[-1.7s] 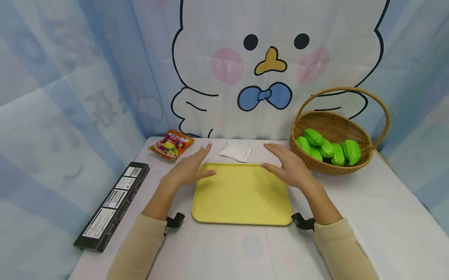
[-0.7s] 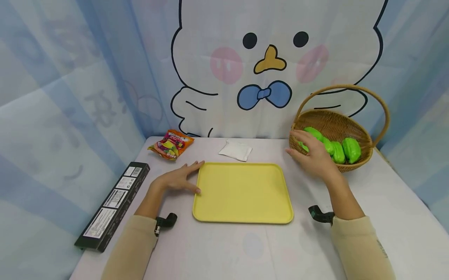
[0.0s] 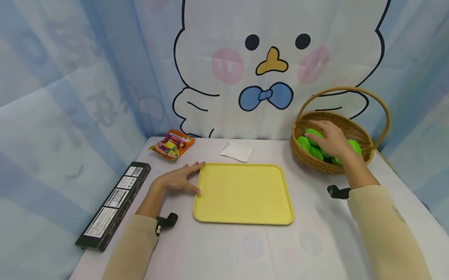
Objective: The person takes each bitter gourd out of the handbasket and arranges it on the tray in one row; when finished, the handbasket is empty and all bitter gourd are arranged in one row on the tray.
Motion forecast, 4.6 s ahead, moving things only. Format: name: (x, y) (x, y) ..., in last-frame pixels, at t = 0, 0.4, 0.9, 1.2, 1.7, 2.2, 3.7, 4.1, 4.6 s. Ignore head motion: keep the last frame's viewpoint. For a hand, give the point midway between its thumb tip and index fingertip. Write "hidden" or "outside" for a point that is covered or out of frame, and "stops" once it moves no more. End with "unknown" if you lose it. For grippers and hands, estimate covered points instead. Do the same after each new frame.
green bitter gourd: (313, 135) (313, 135) (311, 136) (311, 135) (313, 134) (316, 122) (235, 172) (232, 180) (226, 183)
right hand: (307, 128) (309, 128) (310, 134) (310, 135) (312, 134) (318, 118) (235, 170) (230, 178) (225, 178)

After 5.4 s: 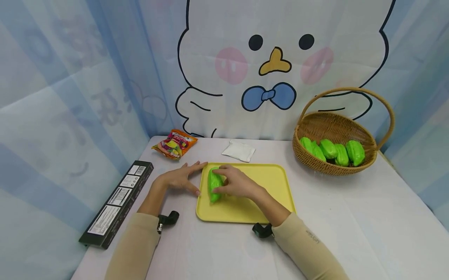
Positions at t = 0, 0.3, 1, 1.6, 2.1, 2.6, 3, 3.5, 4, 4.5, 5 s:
right hand: (214, 180) (213, 181) (211, 181) (209, 185) (211, 179) (250, 149) (278, 139) (311, 132) (323, 131) (324, 139) (321, 146)

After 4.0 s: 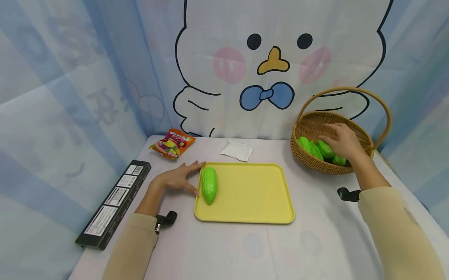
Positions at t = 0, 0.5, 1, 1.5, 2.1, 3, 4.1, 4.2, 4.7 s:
green bitter gourd: (326, 149) (326, 149) (325, 147) (324, 147) (322, 145) (302, 134) (241, 168) (238, 169) (234, 178)
right hand: (321, 131) (322, 139) (319, 145) (322, 141) (318, 139) (299, 133) (241, 169) (238, 171) (233, 176)

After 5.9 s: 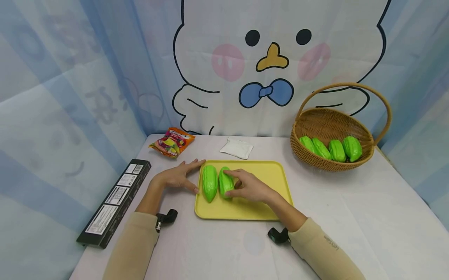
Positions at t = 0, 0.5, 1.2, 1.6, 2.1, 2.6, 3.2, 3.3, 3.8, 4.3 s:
right hand: (225, 181) (225, 182) (226, 182) (235, 169) (267, 143) (298, 130) (327, 132) (330, 134) (337, 140) (338, 141)

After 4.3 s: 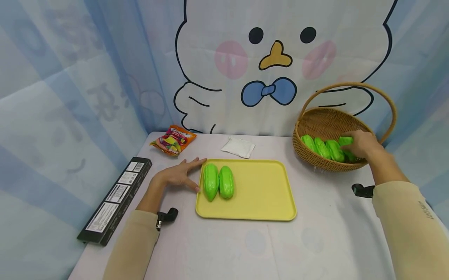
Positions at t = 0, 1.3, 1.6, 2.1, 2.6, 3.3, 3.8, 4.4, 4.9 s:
green bitter gourd: (349, 147) (338, 136) (332, 129) (312, 133) (289, 141) (261, 158) (252, 169) (246, 175) (243, 180)
right hand: (341, 141) (334, 133) (328, 125) (308, 131) (286, 141) (259, 158) (250, 167) (245, 170) (242, 177)

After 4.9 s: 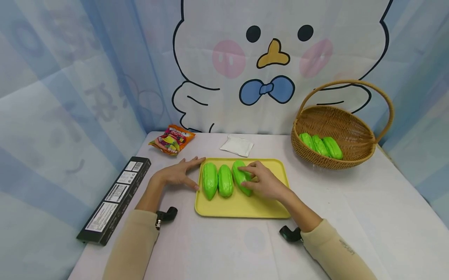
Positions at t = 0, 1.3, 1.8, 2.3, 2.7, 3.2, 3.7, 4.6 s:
right hand: (241, 175) (239, 177) (256, 155) (279, 138) (301, 129) (317, 125) (326, 127) (331, 135)

